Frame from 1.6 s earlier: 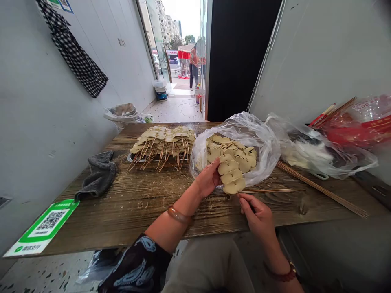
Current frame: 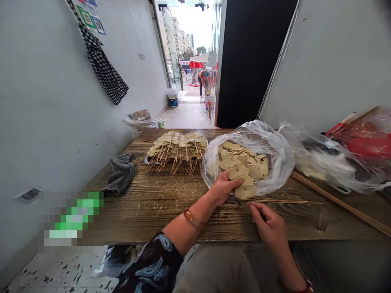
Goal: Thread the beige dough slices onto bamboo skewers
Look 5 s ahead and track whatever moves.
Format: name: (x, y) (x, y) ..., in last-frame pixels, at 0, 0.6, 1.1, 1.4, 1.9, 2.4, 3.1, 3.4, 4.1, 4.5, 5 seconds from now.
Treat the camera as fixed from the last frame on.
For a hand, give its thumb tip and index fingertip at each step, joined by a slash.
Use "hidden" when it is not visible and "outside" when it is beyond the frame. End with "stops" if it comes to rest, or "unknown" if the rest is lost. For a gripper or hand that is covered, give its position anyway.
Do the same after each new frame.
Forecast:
bamboo skewer loaded with dough slices: (243, 183) (238, 186) (240, 189) (239, 190) (239, 191) stops
beige dough slice: hidden (225, 169) (226, 168) (224, 166) (221, 163) stops
left hand: (245, 179)/(246, 175) (230, 167)/(230, 169) (231, 167)/(231, 170) (229, 165)/(228, 167) (224, 162)/(224, 163) (223, 162)/(221, 164) (221, 162)/(219, 164) (222, 162)/(219, 165) (223, 163)/(221, 165) (223, 162)/(222, 162) (225, 162)/(225, 164)

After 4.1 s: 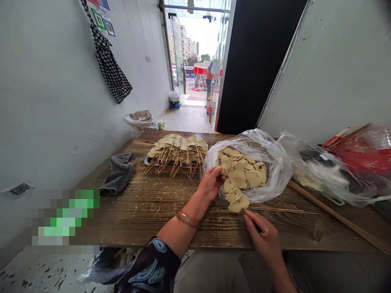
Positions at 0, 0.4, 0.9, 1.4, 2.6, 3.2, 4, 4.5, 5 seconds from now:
bamboo skewer loaded with dough slices: (235, 197) (235, 197) (235, 196) (235, 195) (235, 192) (240, 190) (240, 191) (240, 192) (236, 195)
beige dough slice: (221, 170) (221, 169) (222, 169) (225, 170) (228, 174) (228, 171) (230, 171) (229, 171) (220, 165)
left hand: (223, 168)/(221, 170) (224, 168)/(223, 168) (226, 168)/(225, 169) (229, 171)/(228, 173) (232, 171)/(230, 177) (222, 165)/(231, 170) (231, 171)/(230, 173) (232, 172)/(230, 173) (221, 164)/(218, 165)

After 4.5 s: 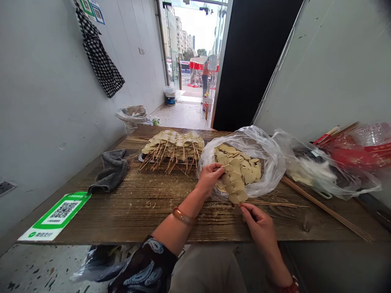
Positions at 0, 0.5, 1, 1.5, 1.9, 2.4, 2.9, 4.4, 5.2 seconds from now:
bamboo skewer loaded with dough slices: (235, 187) (232, 191) (232, 191) (232, 191) (232, 192) (231, 192) (247, 183) (249, 180) (233, 192)
beige dough slice: (225, 167) (216, 162) (215, 160) (215, 160) (213, 160) (213, 159) (217, 162) hidden hidden
left hand: (228, 168)/(226, 169) (218, 160)/(214, 162) (217, 160)/(214, 159) (218, 163)/(214, 160) (216, 162)/(215, 160) (216, 161)/(215, 162) (220, 165)/(221, 167) (225, 176)/(229, 173) (217, 162)/(214, 160)
right hand: (242, 209)/(238, 205) (242, 211)/(237, 208) (242, 212)/(236, 208) (242, 211)/(237, 209) (242, 213)/(237, 210) (241, 213)/(236, 210) (253, 211)/(249, 207) (255, 209)/(250, 204) (243, 214)/(238, 211)

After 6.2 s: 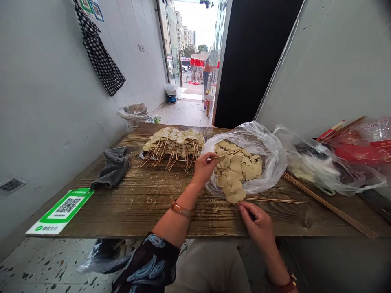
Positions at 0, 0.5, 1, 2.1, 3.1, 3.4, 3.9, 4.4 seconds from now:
bamboo skewer loaded with dough slices: (232, 186) (231, 188) (232, 187) (233, 185) (233, 184) (235, 183) (235, 181) (231, 177)
beige dough slice: (219, 158) (220, 160) (222, 161) (225, 163) (226, 165) (230, 167) (231, 166) (227, 163)
left hand: (218, 161)/(218, 159) (218, 159)/(215, 158) (219, 160)/(215, 159) (225, 164)/(221, 164) (229, 165)/(229, 167) (231, 167)/(229, 170) (230, 167)/(232, 168) (226, 166)/(228, 165)

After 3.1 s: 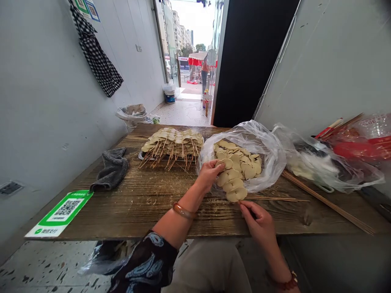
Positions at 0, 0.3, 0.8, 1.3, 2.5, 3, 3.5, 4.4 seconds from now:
bamboo skewer loaded with dough slices: (233, 183) (235, 182) (235, 180) (230, 176) (163, 136) hidden hidden hidden
left hand: (228, 164)/(228, 167) (230, 167)/(229, 170) (229, 167)/(231, 167) (226, 165)/(227, 164) (220, 158)/(226, 159) (226, 167)/(228, 171) (230, 163)/(230, 164) (229, 166)/(229, 168)
right hand: (242, 206)/(237, 203) (243, 205)/(238, 203) (243, 204)/(239, 202) (240, 205)/(236, 203) (166, 142)/(171, 146) (206, 144)/(209, 149) (304, 177)/(299, 182) (268, 197)/(263, 197)

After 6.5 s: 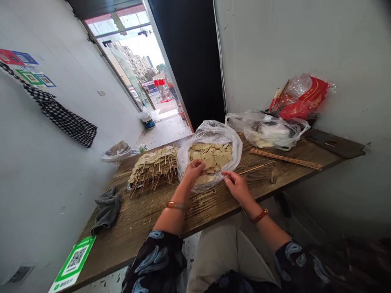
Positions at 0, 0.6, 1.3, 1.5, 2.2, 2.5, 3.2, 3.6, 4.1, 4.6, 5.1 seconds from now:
bare bamboo skewer: (231, 186) (223, 186) (221, 186) (222, 186) (221, 186) (219, 185) (221, 189) (222, 188) stops
beige dough slice: (205, 165) (201, 166) (201, 165) (200, 165) (198, 168) (199, 167) (197, 172) (200, 172) (202, 171) stops
left hand: (207, 165)/(205, 165) (201, 167)/(201, 166) (200, 168)/(200, 166) (201, 168)/(201, 167) (201, 169)/(201, 167) (201, 168)/(200, 168) (200, 169)/(200, 170) (203, 169)/(202, 170) (204, 170)/(203, 170) (208, 173)/(207, 173) (207, 170)/(206, 178)
right hand: (226, 179)/(221, 174) (221, 185)/(214, 181) (220, 186)/(215, 182) (220, 186)/(215, 182) (220, 187)/(216, 182) (221, 188)/(216, 183) (220, 189)/(216, 184) (221, 188)/(218, 183) (221, 187)/(219, 185) stops

